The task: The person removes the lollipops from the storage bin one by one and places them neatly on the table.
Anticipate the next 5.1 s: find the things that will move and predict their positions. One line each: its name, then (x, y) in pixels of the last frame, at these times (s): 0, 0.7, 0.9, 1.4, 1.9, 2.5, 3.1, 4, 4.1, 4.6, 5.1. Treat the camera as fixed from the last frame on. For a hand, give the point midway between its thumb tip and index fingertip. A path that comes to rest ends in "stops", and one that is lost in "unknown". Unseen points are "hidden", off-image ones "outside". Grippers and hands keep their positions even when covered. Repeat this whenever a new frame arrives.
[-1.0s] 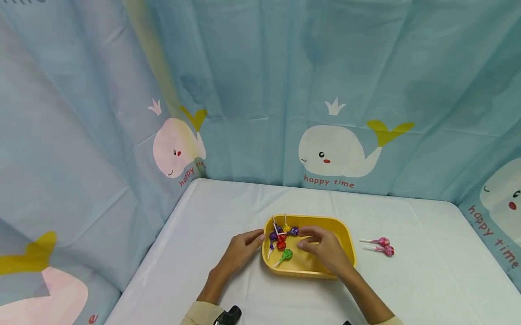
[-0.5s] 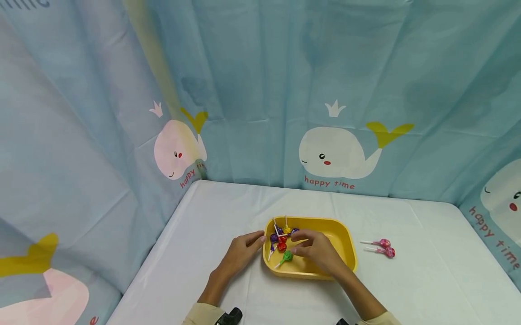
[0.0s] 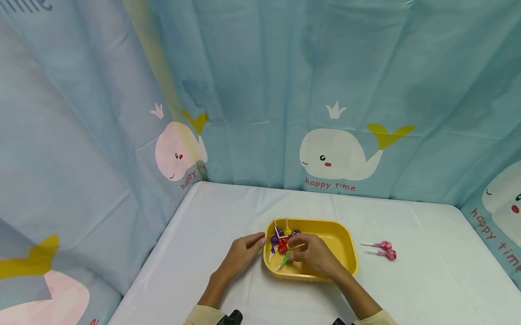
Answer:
green lollipop: (287, 259) (286, 259) (286, 259) (289, 257) (300, 252) (310, 246) (319, 244) (340, 244) (343, 244) (355, 248) (364, 251)
right hand: (283, 254) (283, 260) (282, 260) (285, 258) (296, 254) (308, 246) (315, 242) (338, 242) (340, 242) (352, 246) (362, 248)

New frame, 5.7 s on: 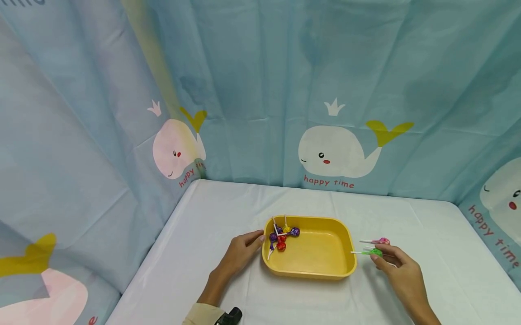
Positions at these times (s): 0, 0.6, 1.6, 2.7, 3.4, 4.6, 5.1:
green lollipop: (374, 253) (382, 255) (391, 259) stops
right hand: (370, 251) (380, 255) (392, 260) (393, 254) (381, 243) (345, 231) (331, 230)

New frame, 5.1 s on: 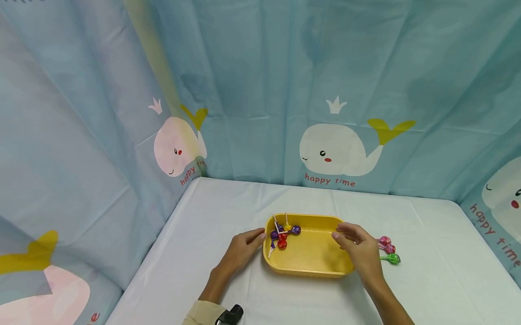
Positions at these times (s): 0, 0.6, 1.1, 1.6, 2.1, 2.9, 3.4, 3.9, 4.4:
right hand: (332, 229) (317, 229) (306, 228) (298, 230) (293, 230) (290, 233) (287, 236) (290, 240) (294, 240)

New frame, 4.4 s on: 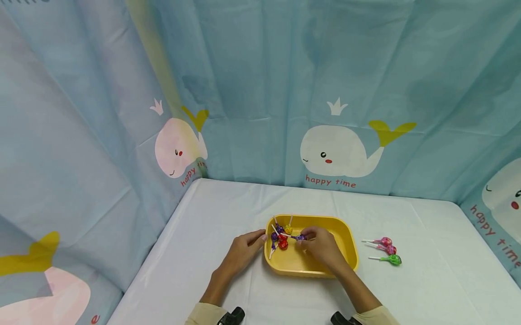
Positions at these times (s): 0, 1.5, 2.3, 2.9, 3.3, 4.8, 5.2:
purple lollipop: (300, 238) (332, 239) (357, 242) (378, 249) (387, 257) (397, 269) (397, 269)
right hand: (295, 242) (328, 239) (351, 240) (374, 247) (384, 254) (394, 268) (396, 268)

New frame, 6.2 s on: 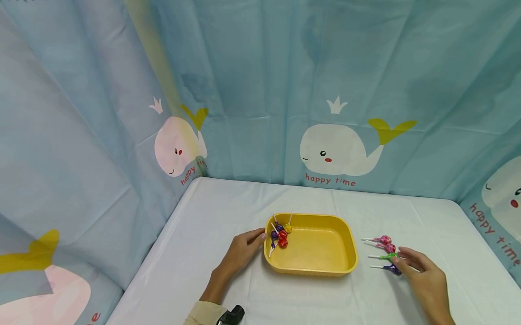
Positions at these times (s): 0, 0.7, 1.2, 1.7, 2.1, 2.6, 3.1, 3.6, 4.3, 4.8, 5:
right hand: (396, 252) (380, 244) (370, 241) (356, 236) (347, 235) (336, 235) (320, 235) (307, 234) (292, 232) (284, 233) (282, 234)

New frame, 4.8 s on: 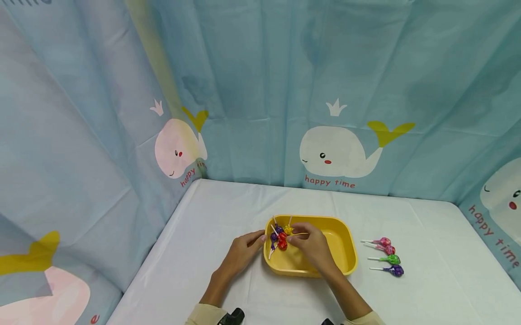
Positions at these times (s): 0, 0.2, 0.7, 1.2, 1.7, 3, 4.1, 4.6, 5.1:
red lollipop: (282, 245) (282, 245) (282, 245) (282, 245) (282, 244) (295, 239) (313, 240) (325, 240) (337, 241)
right hand: (284, 235) (282, 236) (280, 236) (278, 239) (277, 244) (289, 241) (309, 238) (322, 238) (334, 238)

